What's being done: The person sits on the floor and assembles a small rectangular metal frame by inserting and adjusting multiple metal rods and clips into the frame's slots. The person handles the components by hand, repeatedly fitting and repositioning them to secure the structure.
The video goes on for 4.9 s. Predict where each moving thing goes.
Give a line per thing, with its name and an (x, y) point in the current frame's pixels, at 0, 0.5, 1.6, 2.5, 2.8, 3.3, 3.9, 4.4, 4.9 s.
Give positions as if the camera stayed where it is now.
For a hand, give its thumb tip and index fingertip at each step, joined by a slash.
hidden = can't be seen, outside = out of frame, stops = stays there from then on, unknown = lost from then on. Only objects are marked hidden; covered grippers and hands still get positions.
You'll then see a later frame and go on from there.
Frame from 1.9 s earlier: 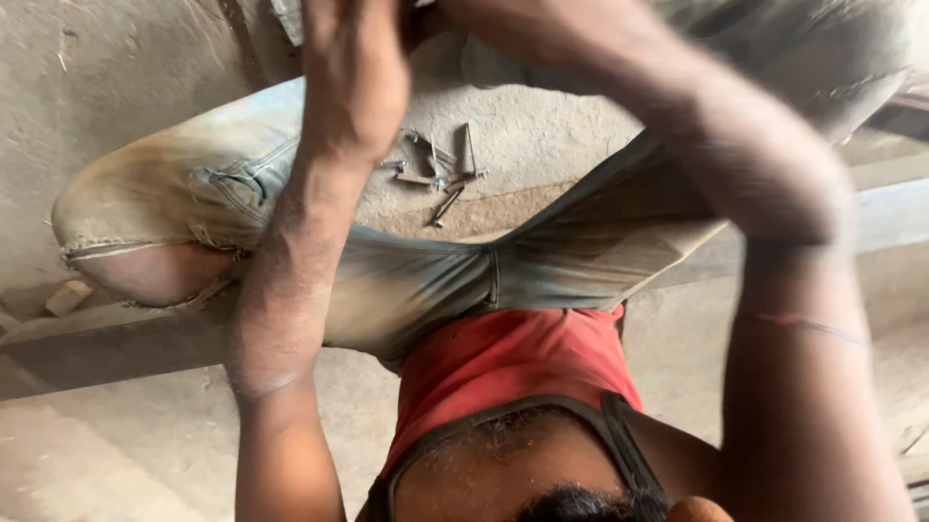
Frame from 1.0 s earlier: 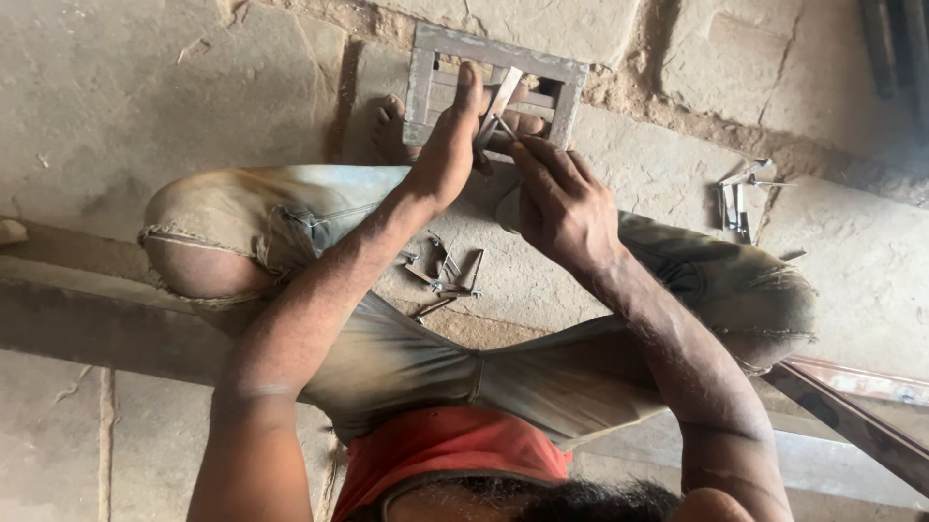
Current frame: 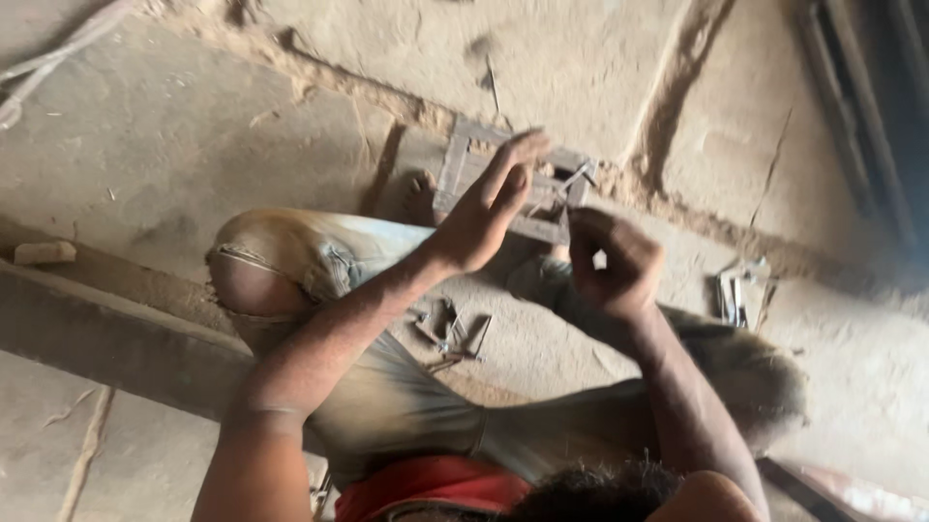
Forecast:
T-handle tap wrench: (565, 212) hidden (546, 216) (526, 252) (527, 253) (536, 244) (510, 254) (520, 256) (529, 257)
small L-shaped metal bracket: (575, 177) (563, 212) (535, 182) (480, 231) (483, 223) (489, 209) (480, 229) hidden hidden
left hand: (517, 184)/(542, 150) (563, 263)/(570, 209) (535, 185)/(528, 203) (513, 211)/(471, 228) (501, 184)/(479, 227) (515, 203)/(480, 225) (504, 215)/(460, 224) (486, 174)/(481, 192) (535, 235)/(528, 219)
right hand: (577, 234)/(572, 220) (565, 242)/(559, 238) (565, 210)/(585, 182) (543, 249)/(529, 219) (511, 286)/(534, 236) (548, 249)/(557, 209) (515, 242)/(506, 219) (501, 265)/(503, 249) (512, 235)/(498, 226)

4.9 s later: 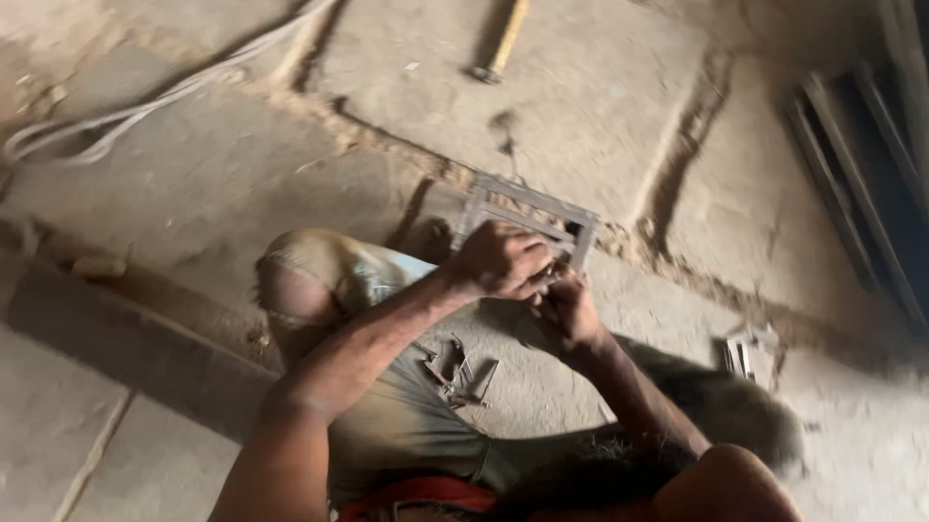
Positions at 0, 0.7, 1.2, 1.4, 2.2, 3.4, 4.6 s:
T-handle tap wrench: (549, 287) (550, 271) (556, 266) (533, 266) hidden hidden hidden
left hand: (557, 265)/(549, 253) (552, 230)/(527, 264) (549, 216)/(536, 232) (545, 224)/(552, 236) (564, 295)/(552, 262) (561, 272)/(534, 269) (554, 258)/(540, 259)
right hand: (534, 265)/(522, 256) (553, 288)/(555, 264) (551, 267)/(564, 247) (524, 311)/(534, 271) (555, 260)/(538, 279) (546, 275)/(543, 273) (560, 277)/(559, 267)

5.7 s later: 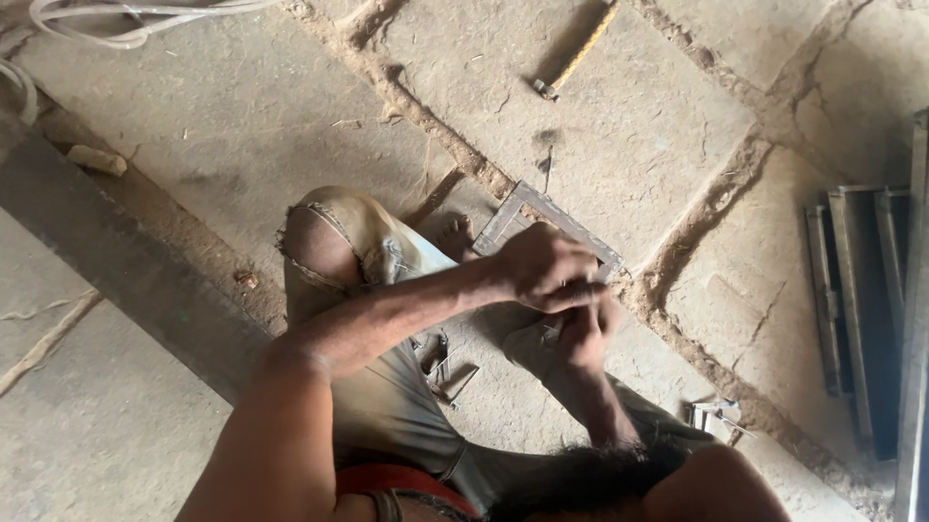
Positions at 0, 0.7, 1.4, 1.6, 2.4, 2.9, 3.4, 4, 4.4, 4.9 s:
T-handle tap wrench: hidden (572, 284) (568, 257) (566, 253) (575, 255) (572, 250) (578, 269) (585, 248) (573, 265) (581, 251)
left hand: (594, 290)/(569, 282) (583, 240)/(557, 266) (554, 193)/(540, 232) (548, 189)/(536, 232) (580, 222)/(563, 234) (547, 181)/(533, 227) (573, 233)/(550, 251) (551, 188)/(543, 230) (564, 226)/(548, 244) (556, 191)/(543, 230)
right hand: (591, 291)/(576, 296) (580, 290)/(588, 283) (575, 278)/(598, 247) (569, 280)/(584, 245) (603, 249)/(581, 249) (573, 274)/(594, 250) (614, 273)/(580, 273) (591, 282)/(608, 249) (611, 272)/(581, 272) (576, 267)/(601, 243)

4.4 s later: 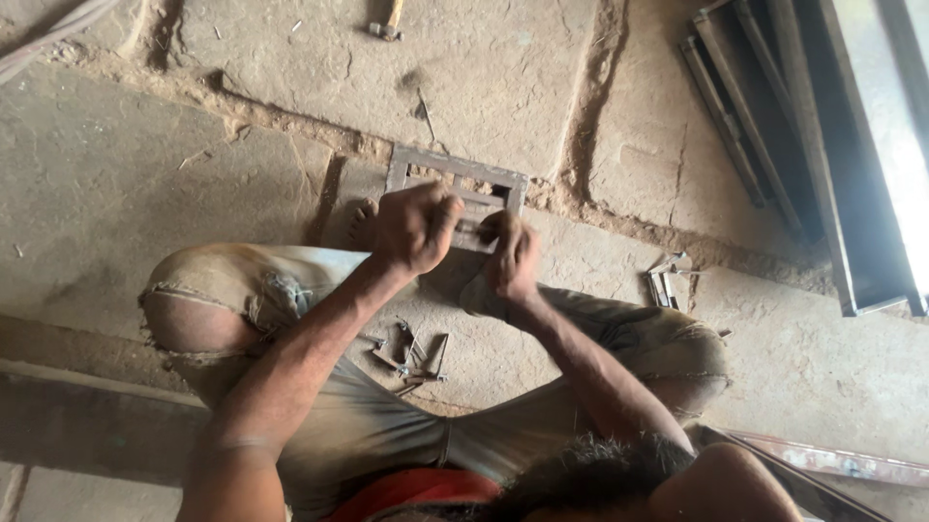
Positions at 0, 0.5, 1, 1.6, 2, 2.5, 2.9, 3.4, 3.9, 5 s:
T-handle tap wrench: (473, 228) (471, 215) (465, 219) (462, 225) (461, 207) (459, 233) (449, 209) (470, 233) stops
left hand: (441, 197)/(439, 218) (423, 159)/(431, 202) (417, 153)/(431, 202) (436, 196)/(431, 215) (432, 167)/(434, 202) (456, 198)/(433, 217) (411, 155)/(422, 194) (463, 205)/(446, 222) (419, 170)/(432, 217) (421, 182)/(427, 221)
right hand: (510, 222)/(487, 229) (472, 234)/(489, 197) (469, 250)/(485, 197) (493, 216)/(478, 229) (481, 219)/(486, 197) (492, 207)/(468, 232) (459, 240)/(475, 201) (492, 217)/(482, 230) (473, 252)/(486, 208) (486, 233)/(481, 228)

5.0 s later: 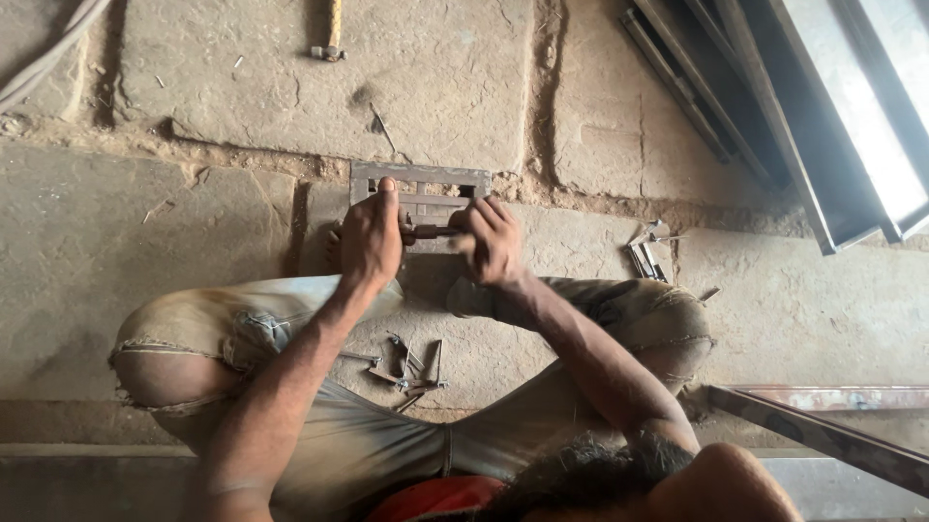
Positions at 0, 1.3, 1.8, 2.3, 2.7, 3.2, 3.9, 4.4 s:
left hand: (381, 187)/(396, 225) (379, 179)/(395, 205) (413, 211)/(406, 227) (400, 205)/(393, 229) (389, 188)/(401, 219) (408, 209)/(403, 230) (388, 166)/(409, 199) (377, 167)/(398, 205)
right hand: (454, 228)/(450, 224) (447, 236)/(441, 213) (447, 212)/(442, 227) (456, 214)/(446, 245) (444, 226)/(451, 203) (442, 210)/(440, 247) (446, 232)/(437, 213) (445, 258)/(420, 210)

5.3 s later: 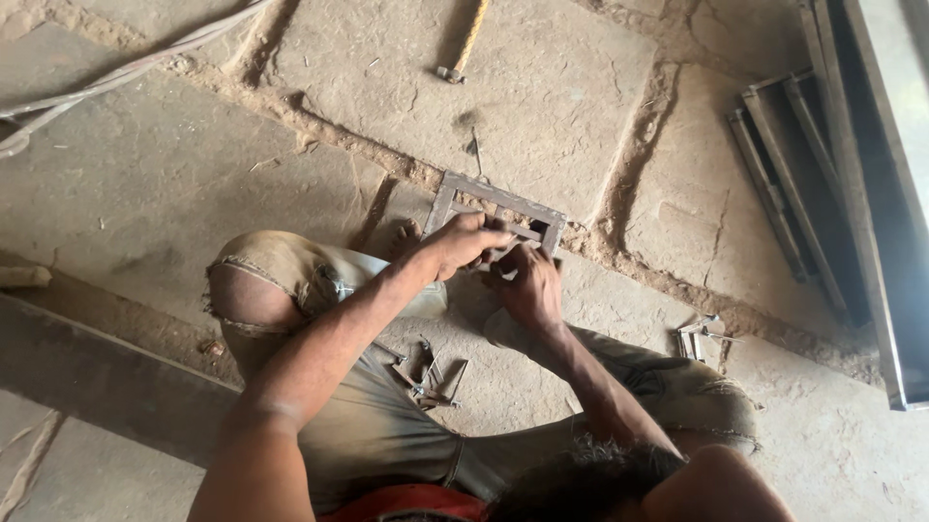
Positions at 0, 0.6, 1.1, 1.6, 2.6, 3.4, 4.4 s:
T-handle tap wrench: (496, 261) (481, 270) (467, 277) (474, 264) (463, 251) (473, 254) (475, 253)
small L-shaped metal bracket: (486, 249) (483, 250) (480, 251) (476, 243) (470, 226) (480, 227) (479, 228)
left hand: (509, 242)/(508, 237) (514, 246)/(514, 243) (480, 246)/(482, 245) (479, 236)/(480, 234) (468, 220)/(473, 215) (474, 228)/(485, 220) (466, 231)/(482, 217)
right hand: (485, 276)/(500, 260) (486, 283)/(481, 272) (449, 290)/(469, 273) (456, 279)/(465, 258) (456, 265)/(469, 233) (464, 263)/(475, 248) (468, 268)/(468, 262)

